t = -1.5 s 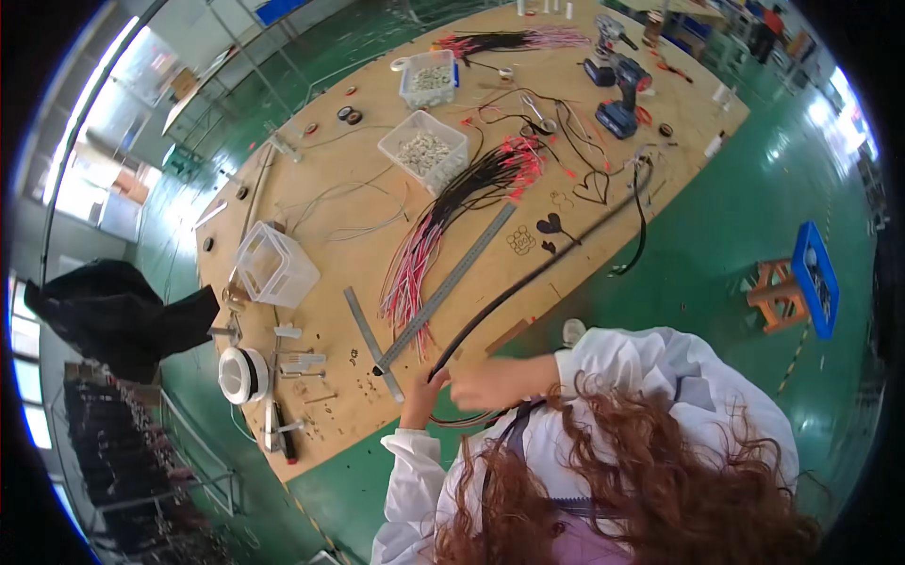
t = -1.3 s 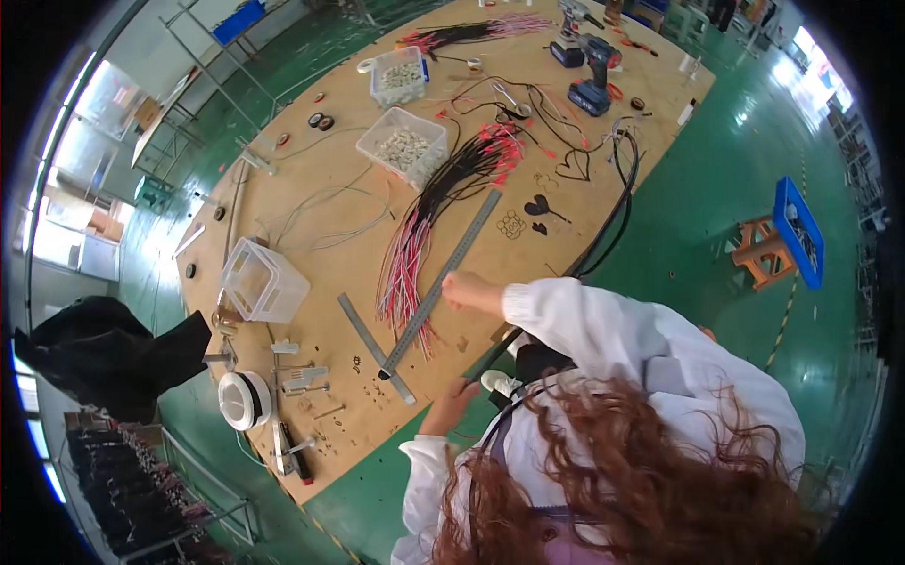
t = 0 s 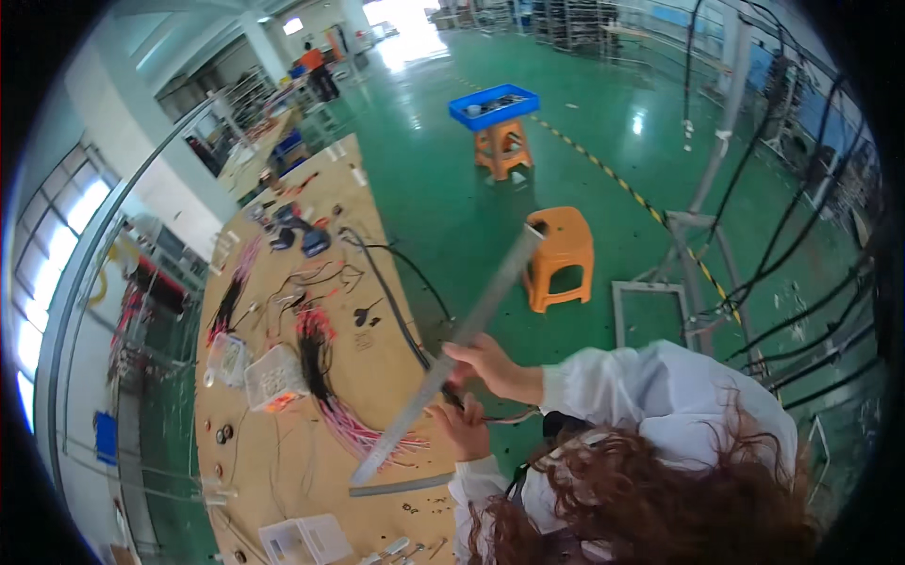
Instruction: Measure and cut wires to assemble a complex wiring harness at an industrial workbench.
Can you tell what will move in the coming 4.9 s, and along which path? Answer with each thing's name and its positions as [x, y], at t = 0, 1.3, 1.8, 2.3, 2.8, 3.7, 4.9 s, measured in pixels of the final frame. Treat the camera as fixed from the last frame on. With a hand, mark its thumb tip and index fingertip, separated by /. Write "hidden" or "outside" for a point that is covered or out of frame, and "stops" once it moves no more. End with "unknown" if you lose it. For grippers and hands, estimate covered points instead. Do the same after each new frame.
long steel ruler: [452, 353] [594, 368] [605, 391] [624, 386] [630, 407] [626, 379] [628, 378]
black sleeved wiring harness: [393, 308] [451, 296] [469, 291] [473, 295] [474, 281] [502, 280] [504, 280]
left hand: [436, 402]/[456, 386] [512, 362]/[509, 348] [535, 355]/[534, 341] [547, 358]/[554, 349] [544, 348]/[550, 341] [550, 329]/[557, 325] [580, 350]/[587, 347]
right hand: [444, 349]/[443, 357] [661, 404]/[668, 407] [669, 426]/[671, 425] [679, 421]/[684, 427] [650, 410]/[646, 407] [603, 375]/[595, 389] [608, 380]/[607, 392]

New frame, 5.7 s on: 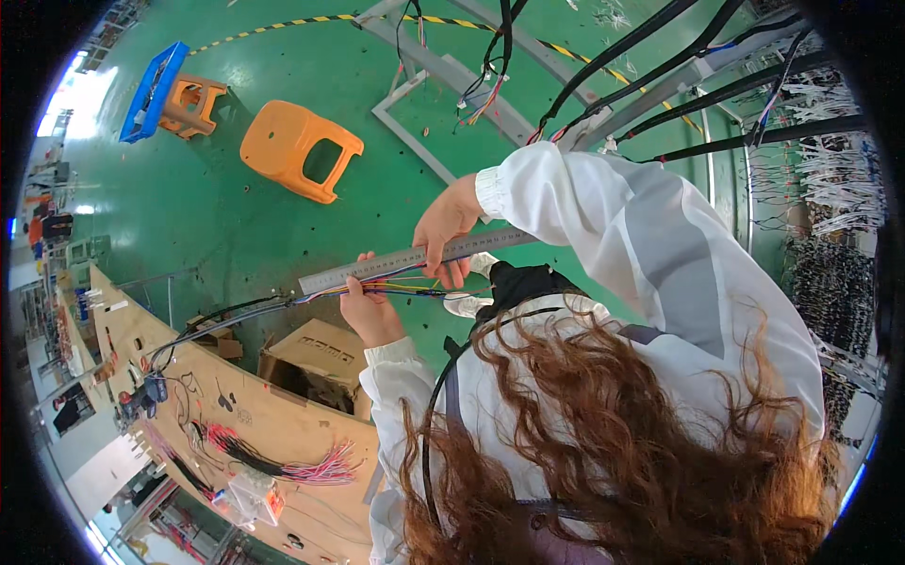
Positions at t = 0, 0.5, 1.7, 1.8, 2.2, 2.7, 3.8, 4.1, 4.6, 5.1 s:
long steel ruler: [436, 253] [437, 248] [442, 256] [438, 257] [448, 253] [449, 254] [440, 258] [439, 262] [443, 267] [444, 269]
left hand: [346, 279]/[353, 261] [344, 278]/[355, 260] [358, 280]/[364, 265] [353, 280]/[360, 266] [348, 276]/[354, 263] [344, 278]/[351, 265] [347, 280]/[350, 267] [346, 282]/[348, 270] [355, 289]/[355, 277] [359, 298]/[359, 286]
right hand: [431, 276]/[435, 278] [409, 270]/[414, 276] [444, 279]/[447, 283] [440, 281]/[444, 285] [451, 279]/[446, 281] [456, 278]/[449, 279] [466, 275]/[452, 277] [466, 277]/[454, 280] [469, 278]/[455, 284] [470, 281]/[461, 286]

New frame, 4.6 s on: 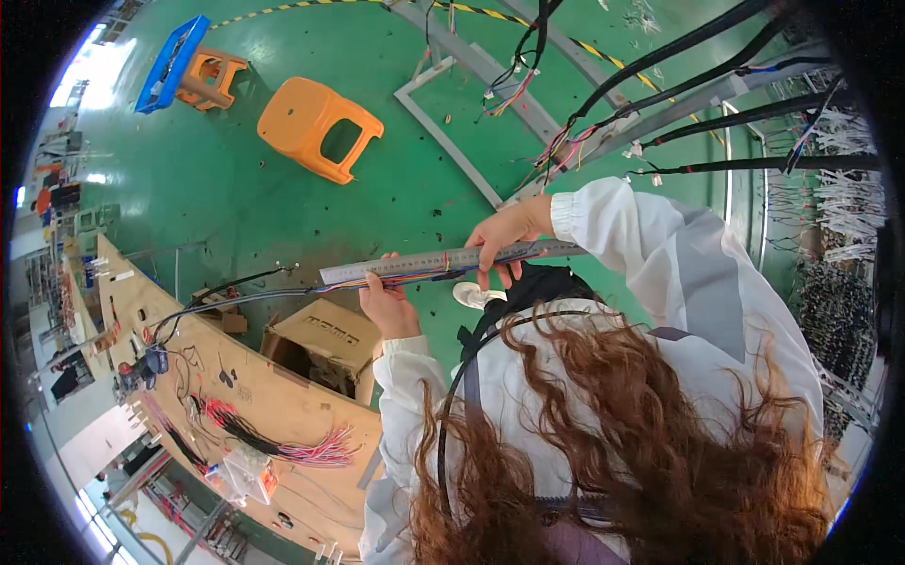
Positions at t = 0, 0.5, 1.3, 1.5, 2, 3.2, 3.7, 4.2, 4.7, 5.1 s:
long steel ruler: [460, 258] [460, 261] [458, 268] [455, 268] [451, 266] [434, 211] [342, 380] [321, 420] [300, 450] [300, 450]
black sleeved wiring harness: [238, 299] [246, 307] [245, 305] [245, 302] [239, 302] [239, 300] [231, 396] [227, 467] [159, 461] [163, 403]
left hand: [368, 274]/[368, 261] [371, 283]/[372, 271] [368, 291]/[369, 279] [365, 291]/[365, 279] [361, 291]/[361, 279] [352, 304]/[358, 291] [397, 358]/[404, 349] [398, 421]/[402, 413] [370, 477]/[374, 470] [355, 503]/[363, 504]
right hand: [486, 272]/[470, 277] [487, 275]/[476, 279] [484, 282]/[472, 286] [483, 285]/[473, 286] [478, 287]/[469, 286] [438, 232]/[430, 240] [358, 353]/[351, 354] [347, 429]/[343, 432] [333, 481]/[332, 479] [123, 490]/[139, 533]

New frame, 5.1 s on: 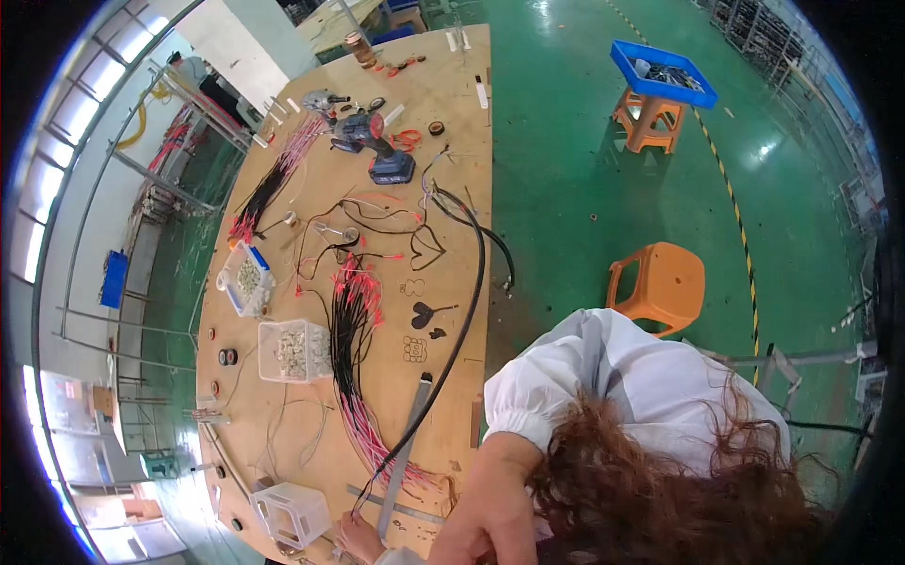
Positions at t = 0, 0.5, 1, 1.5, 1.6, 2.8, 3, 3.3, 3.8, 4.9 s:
black sleeved wiring harness: [460, 346] [446, 262] [477, 228] [467, 187] [469, 201] [466, 206] [467, 208] [469, 210] [475, 226] [471, 215]
left hand: [356, 514]/[353, 514] [373, 386]/[366, 380] [430, 220]/[423, 218] [394, 208]/[404, 208] [388, 220]/[402, 216] [428, 225]/[430, 223] [441, 223]/[439, 221] [443, 219]/[441, 218] [471, 238]/[477, 238] [456, 228]/[469, 227]
right hand: outside [523, 502]/outside [447, 169]/[445, 172] [375, 172]/[380, 185] [388, 186]/[394, 193] [390, 173]/[406, 176] [398, 171]/[407, 182] [431, 192]/[429, 196] [464, 213]/[466, 216] [441, 199]/[445, 209]

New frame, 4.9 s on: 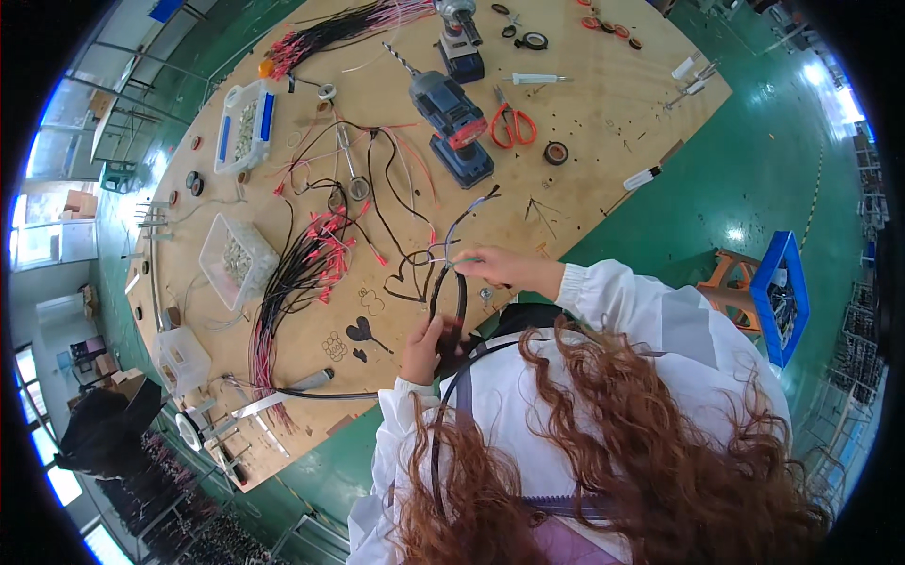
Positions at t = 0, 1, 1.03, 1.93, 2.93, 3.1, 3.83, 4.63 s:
black sleeved wiring harness: [455, 339] [438, 375] [436, 378] [385, 389] [311, 419] [309, 423] [406, 368] [362, 395]
left hand: [440, 317]/[454, 325] [332, 369]/[328, 358] [334, 368]/[328, 357] [329, 395]/[333, 401] [210, 432]/[221, 424] [232, 436]/[241, 425] [236, 488]/[246, 487] [318, 401]/[332, 412]
right hand: [462, 265]/[459, 269] [394, 301]/[396, 300] [396, 300]/[398, 301] [260, 185]/[268, 201] [263, 441]/[273, 432] [254, 435]/[271, 438] [318, 370]/[324, 361] [324, 410]/[327, 405]

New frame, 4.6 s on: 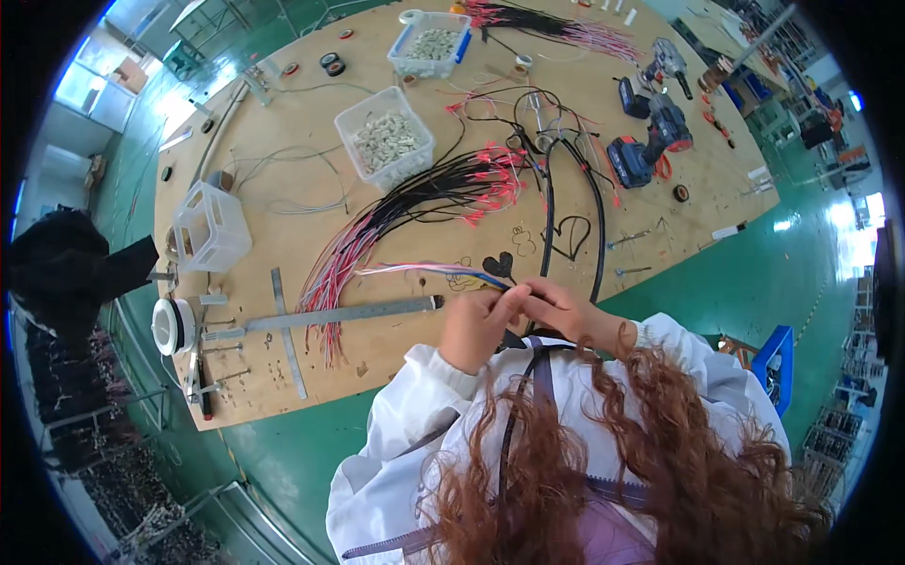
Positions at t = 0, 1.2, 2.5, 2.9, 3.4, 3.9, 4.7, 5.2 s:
black sleeved wiring harness: [595, 290] [626, 314] [663, 272] [646, 296] [647, 301] [633, 275] [482, 357] [452, 371]
left hand: [521, 291]/[511, 318] [498, 338]/[474, 342] [522, 273]/[530, 296] [540, 286]/[532, 291] [518, 336]/[516, 327] [522, 348]/[527, 368] [295, 377]/[293, 369] [281, 381]/[281, 372]
right hand: [522, 306]/[514, 305] [503, 346]/[497, 334] [541, 268]/[543, 267] [562, 238]/[553, 263] [527, 344]/[527, 327] [546, 366]/[532, 352] [417, 312]/[428, 299] [391, 292]/[400, 282]

